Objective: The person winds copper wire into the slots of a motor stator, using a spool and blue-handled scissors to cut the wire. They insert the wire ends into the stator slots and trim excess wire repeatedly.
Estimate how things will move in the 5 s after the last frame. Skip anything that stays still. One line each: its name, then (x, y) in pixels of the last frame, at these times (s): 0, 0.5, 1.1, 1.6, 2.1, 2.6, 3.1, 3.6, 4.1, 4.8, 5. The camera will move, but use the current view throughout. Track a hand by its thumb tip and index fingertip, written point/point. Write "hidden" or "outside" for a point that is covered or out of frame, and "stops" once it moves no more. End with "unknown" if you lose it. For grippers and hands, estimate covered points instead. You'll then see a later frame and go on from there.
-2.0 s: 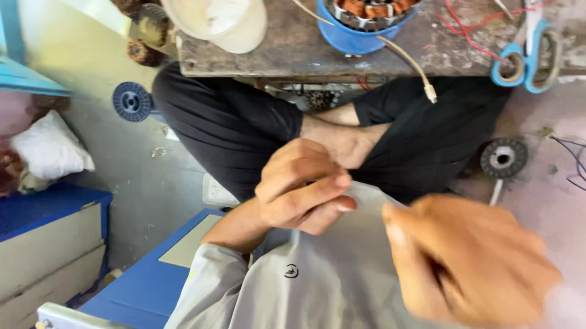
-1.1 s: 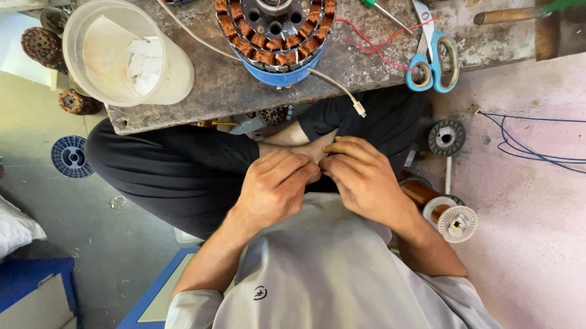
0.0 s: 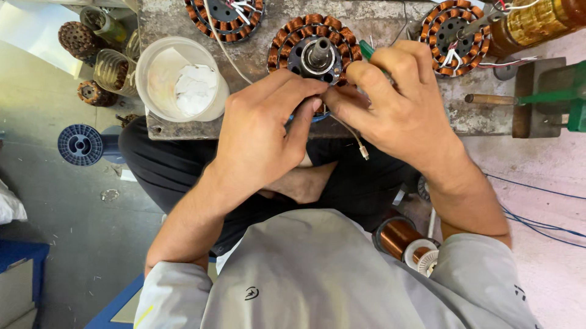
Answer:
short thin wire piece: (326, 90) (330, 87) (326, 92) (310, 134) (310, 136) (316, 142) (321, 146) (319, 143) (313, 136) (311, 141) (309, 143)
left hand: (313, 103)/(322, 81) (321, 96)/(321, 85) (322, 97)/(323, 88) (312, 100)/(316, 89) (310, 102)/(306, 94) (308, 97)/(297, 93) (317, 98)/(307, 99) (316, 99)/(307, 93) (316, 95)/(303, 89) stops
right hand: (345, 101)/(334, 97) (353, 91)/(344, 81) (337, 84)/(339, 80) (335, 80)/(335, 76) (332, 80)/(334, 79) (327, 79)/(332, 77) (322, 79)/(329, 78) (333, 80)/(333, 77) (333, 97)/(324, 92) (349, 99)/(335, 88) (353, 99)/(336, 83)

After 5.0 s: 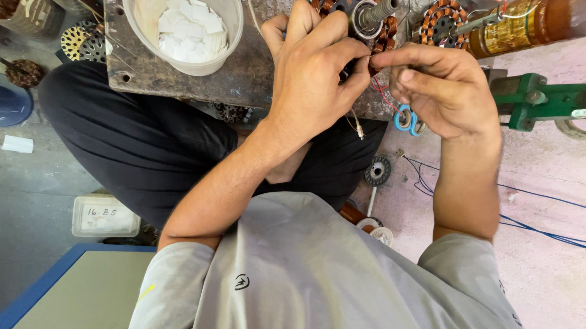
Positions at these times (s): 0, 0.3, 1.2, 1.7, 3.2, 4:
short thin wire piece: (348, 117) (348, 116) (352, 116) (350, 120) (354, 115) (359, 108)
right hand: (405, 77)/(385, 57) (408, 73)/(385, 61) (387, 68)/(392, 66) (393, 79)/(382, 67) (386, 80)/(388, 71) (385, 80)/(385, 70)

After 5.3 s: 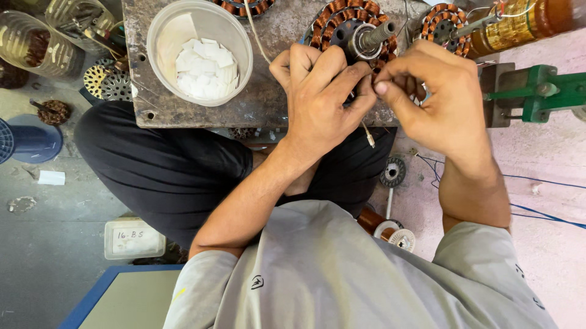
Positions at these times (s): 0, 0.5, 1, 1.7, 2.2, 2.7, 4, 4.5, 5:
blue-handled scissors: (415, 110) (415, 110) (415, 110) (415, 110) (415, 110) (415, 110) (415, 110) (420, 99) (445, 148)
short thin wire piece: (370, 91) (370, 91) (373, 87) (373, 87) (374, 87) (374, 89) (378, 79) (373, 131) (373, 142)
left hand: (375, 82)/(366, 68) (373, 81)/(366, 70) (373, 81)/(367, 68) (374, 84)/(368, 73) (375, 85)/(370, 72) (374, 84)/(369, 72) (377, 89)/(375, 75) (384, 86)/(374, 73) (378, 93)/(378, 81)
right hand: (382, 83)/(386, 80) (382, 88)/(388, 86) (384, 85)/(389, 81) (384, 84)/(390, 82) (384, 88)/(390, 84) (384, 91)/(389, 87) (385, 72)/(393, 66) (414, 124)/(428, 111) (441, 176)/(436, 165)

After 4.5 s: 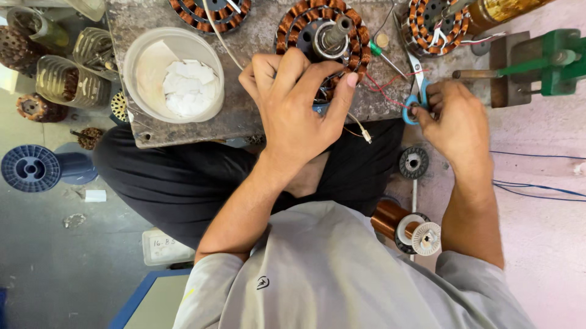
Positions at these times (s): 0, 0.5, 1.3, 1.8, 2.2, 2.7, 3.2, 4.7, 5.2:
blue-handled scissors: (419, 84) (459, 132) (381, 166) (381, 161) (393, 157) (438, 101) (455, 95) (445, 107) (445, 107)
short thin wire piece: (348, 128) (348, 141) (356, 138) (353, 137) (362, 141) stops
left hand: (354, 80)/(339, 69) (352, 88)/(348, 75) (358, 82)/(359, 73) (353, 82)/(356, 70) (358, 85)/(359, 77) (365, 76)/(357, 83) (327, 84)/(321, 54) (291, 169)/(280, 154) (397, 167)/(413, 135)
right hand: (416, 111)/(430, 95) (456, 163)/(451, 151) (429, 193)/(384, 203) (429, 181)/(384, 197) (445, 184)/(399, 189) (432, 130)/(454, 120) (449, 127)/(465, 109) unknown

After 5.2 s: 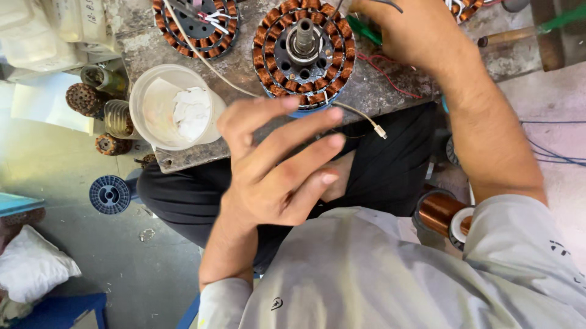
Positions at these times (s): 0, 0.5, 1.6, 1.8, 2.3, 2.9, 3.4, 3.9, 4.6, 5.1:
copper-wound stator on blue base: (304, 55) (304, 55) (304, 55) (304, 55) (306, 69) (301, 77) (315, 72) (327, 51) stops
short black wire piece: (388, 4) (387, 32) (416, 302) (429, 307) (455, 290) (457, 307) (441, 298) (354, 176) (325, 177) (327, 179)
left hand: (340, 169)/(342, 136) outside (286, 139)/(280, 132) (304, 138)/(274, 115) (333, 117)/(263, 81) (311, 103)/(251, 97) (318, 106)/(259, 93) (332, 180)/(310, 158) (319, 184)/(313, 179) (324, 186)/(319, 182)
right hand: (378, 30)/(361, 11) (404, 46)/(403, 39) outside outside outside/(488, 319) (478, 298)/(487, 291) (466, 287)/(478, 277) (355, 174)/(360, 168) (334, 176)/(335, 165) (337, 177)/(332, 172)

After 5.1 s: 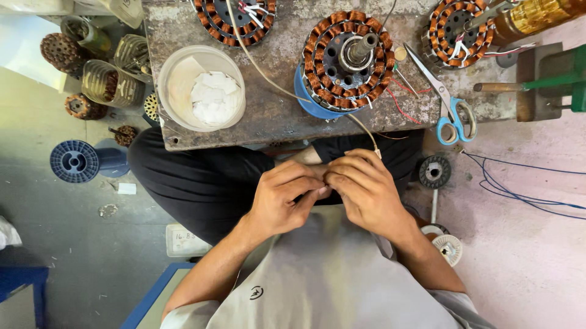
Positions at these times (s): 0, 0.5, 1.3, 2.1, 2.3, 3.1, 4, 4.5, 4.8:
short black wire piece: (326, 186) (327, 185) (356, 73) (376, 88) (374, 88) (375, 82) (356, 73) stops
left hand: (322, 192)/(320, 187) (321, 189)/(324, 183) (343, 75)/(346, 67) (367, 90)/(371, 81) (365, 94)/(369, 83) (364, 90)/(364, 72) (351, 79)/(346, 68) stops
right hand: (335, 185)/(333, 179) (335, 190)/(332, 181) (391, 106)/(376, 89) (395, 91)/(400, 89) (392, 86)/(398, 83) (388, 87)/(395, 84) (390, 103)/(365, 80) (391, 100)/(368, 77) (392, 104)/(371, 83)

